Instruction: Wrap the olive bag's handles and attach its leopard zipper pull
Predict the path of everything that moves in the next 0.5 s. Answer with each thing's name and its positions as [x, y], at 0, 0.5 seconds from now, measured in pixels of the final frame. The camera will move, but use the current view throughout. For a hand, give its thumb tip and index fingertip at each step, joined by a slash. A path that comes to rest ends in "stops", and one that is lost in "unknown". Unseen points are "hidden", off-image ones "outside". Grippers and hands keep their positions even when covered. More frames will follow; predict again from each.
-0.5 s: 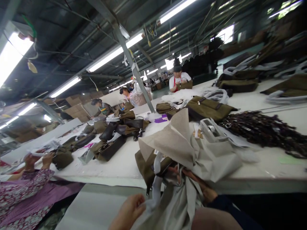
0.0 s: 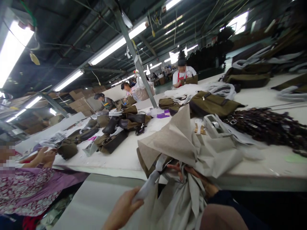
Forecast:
olive bag with white-wrapped handles: [149, 166] [155, 171]
left hand: [142, 199]/[145, 195] [141, 154]/[144, 149]

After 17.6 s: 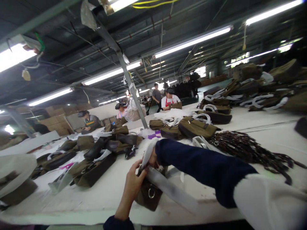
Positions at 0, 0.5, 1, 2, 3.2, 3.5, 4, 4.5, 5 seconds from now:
olive bag with white-wrapped handles: [151, 189] [160, 177] [154, 171] [147, 164] [154, 176] [154, 178] [153, 181] [146, 180] [148, 177]
coiled black shoulder strap: hidden hidden [182, 170] [182, 170] [197, 192] [176, 144] [141, 156] [143, 158] [143, 148]
left hand: [147, 168]/[144, 160] [162, 183]/[162, 177] [165, 185]/[158, 192] [146, 169]/[149, 172] [146, 177]/[147, 179] [144, 179]/[148, 179] [142, 179]/[143, 181] [133, 147]/[137, 142] [132, 142]/[134, 140]

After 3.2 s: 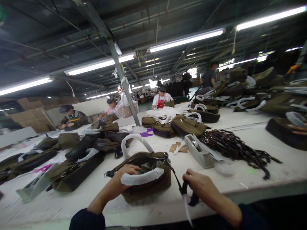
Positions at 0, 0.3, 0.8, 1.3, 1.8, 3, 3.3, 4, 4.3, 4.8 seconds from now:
olive bag with white-wrapped handles: [146, 179] [145, 181] [145, 185] [137, 183] [139, 181] [140, 180] [141, 180] [142, 181] [143, 182] [145, 175]
coiled black shoulder strap: [190, 193] [173, 145] [132, 158] [135, 160] [135, 149] [124, 156] [127, 156] [127, 159] [127, 159] [134, 161]
left hand: [137, 181]/[138, 182] [135, 182]/[139, 182] [132, 183]/[133, 185] [123, 147]/[128, 141] [122, 142]/[124, 139] [120, 161]/[125, 153] [130, 160]/[133, 156] [130, 157]/[131, 159] [130, 159]/[131, 157] [132, 166]/[133, 158]
right hand: [194, 183]/[186, 184] [171, 142]/[168, 144] [142, 176]/[144, 177] [145, 179]/[146, 178] [146, 165]/[144, 164] [141, 161]/[138, 166] [141, 160]/[140, 160] [139, 160]/[140, 155] [141, 161]/[139, 158] [140, 164]/[137, 151]

